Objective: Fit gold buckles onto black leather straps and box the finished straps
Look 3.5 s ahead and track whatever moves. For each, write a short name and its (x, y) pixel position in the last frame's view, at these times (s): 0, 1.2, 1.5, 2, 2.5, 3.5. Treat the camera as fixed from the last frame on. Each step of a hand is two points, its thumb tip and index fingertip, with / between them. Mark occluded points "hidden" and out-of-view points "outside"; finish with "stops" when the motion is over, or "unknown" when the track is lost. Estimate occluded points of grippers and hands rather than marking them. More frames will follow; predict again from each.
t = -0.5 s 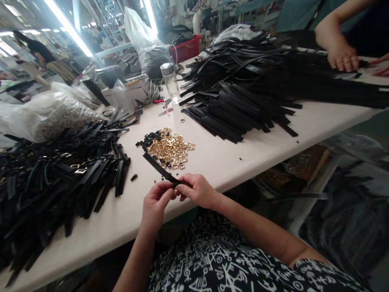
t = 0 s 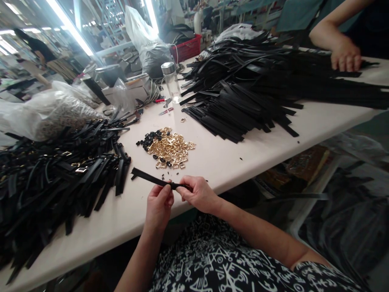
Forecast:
black leather strap with keeper loop: (166, 184) (167, 191) (165, 196) (165, 188) (166, 187) (162, 188)
left hand: (169, 184)/(169, 182) (173, 197)/(176, 189) (171, 201)/(172, 193) (168, 190)/(167, 187) (172, 192)/(171, 191) (171, 189)/(171, 187)
right hand: (176, 188)/(180, 194) (174, 194)/(180, 200) (174, 198)/(179, 203) (175, 192)/(178, 197) (176, 190)/(179, 195) (173, 192)/(175, 198)

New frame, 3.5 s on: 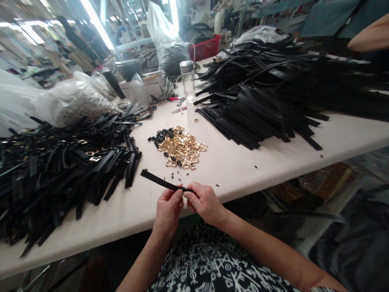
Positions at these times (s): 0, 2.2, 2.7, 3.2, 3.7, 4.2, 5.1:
black leather strap with keeper loop: (174, 187) (140, 144) stops
black leather strap: hidden hidden (196, 190) (193, 205) (206, 189) (199, 202) (200, 200)
right hand: (186, 194)/(187, 200) (248, 138)/(246, 140) (212, 193)/(217, 201) (201, 220)/(206, 221) (204, 193)/(206, 207) (197, 206)/(195, 200) (196, 202)/(196, 202)

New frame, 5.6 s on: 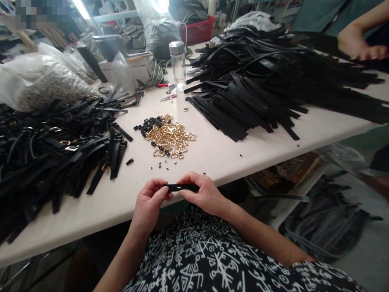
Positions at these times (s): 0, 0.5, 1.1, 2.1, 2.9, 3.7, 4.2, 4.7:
black leather strap: (183, 187) (183, 187) (197, 176) (199, 171) (177, 174) (180, 192) (183, 185) (186, 179)
left hand: (168, 186)/(166, 184) (175, 185)/(171, 177) (162, 162)/(163, 162) (159, 162)/(155, 160) (165, 171)/(163, 175) (177, 193)/(174, 189) (174, 182)/(172, 184) (161, 154)/(157, 152)
right hand: (181, 193)/(178, 188) (180, 190)/(177, 184) (192, 174)/(194, 180) (192, 170)/(193, 174) (175, 174)/(177, 178) (181, 189)/(174, 179) (184, 186)/(184, 191) (184, 181)/(187, 184)

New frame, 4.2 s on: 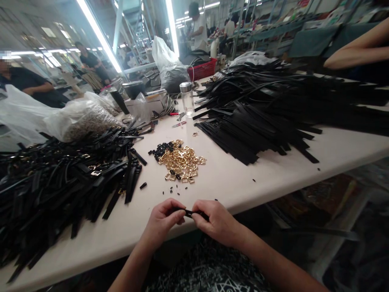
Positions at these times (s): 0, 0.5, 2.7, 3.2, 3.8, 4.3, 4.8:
black leather strap: (194, 213) (196, 207) hidden (182, 205) (184, 206) (192, 212) (190, 214)
gold buckle: hidden hidden hidden (172, 217) (173, 220) (179, 228) (177, 225)
left hand: (184, 211)/(183, 211) (172, 178)/(168, 176) unknown
right hand: (194, 215)/(195, 220) (195, 209)/(198, 213) unknown

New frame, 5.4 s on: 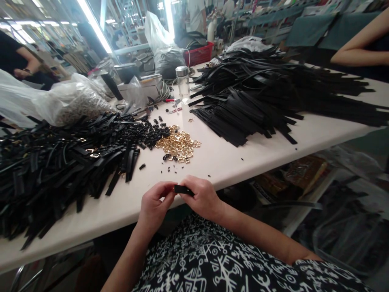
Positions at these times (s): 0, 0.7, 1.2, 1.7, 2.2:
black leather strap: (184, 191) (179, 187) (178, 195) (181, 189) (179, 192)
gold buckle: (174, 189) (165, 186) (172, 195) (177, 189) (176, 192)
left hand: (176, 191)/(177, 188) (166, 185)/(168, 183) (172, 195)/(175, 187) (176, 191)/(172, 184) (175, 193)/(174, 186)
right hand: (180, 191)/(183, 195) (181, 189)/(185, 196) (177, 196)/(180, 201) (180, 192)/(180, 198) (180, 198)/(178, 205)

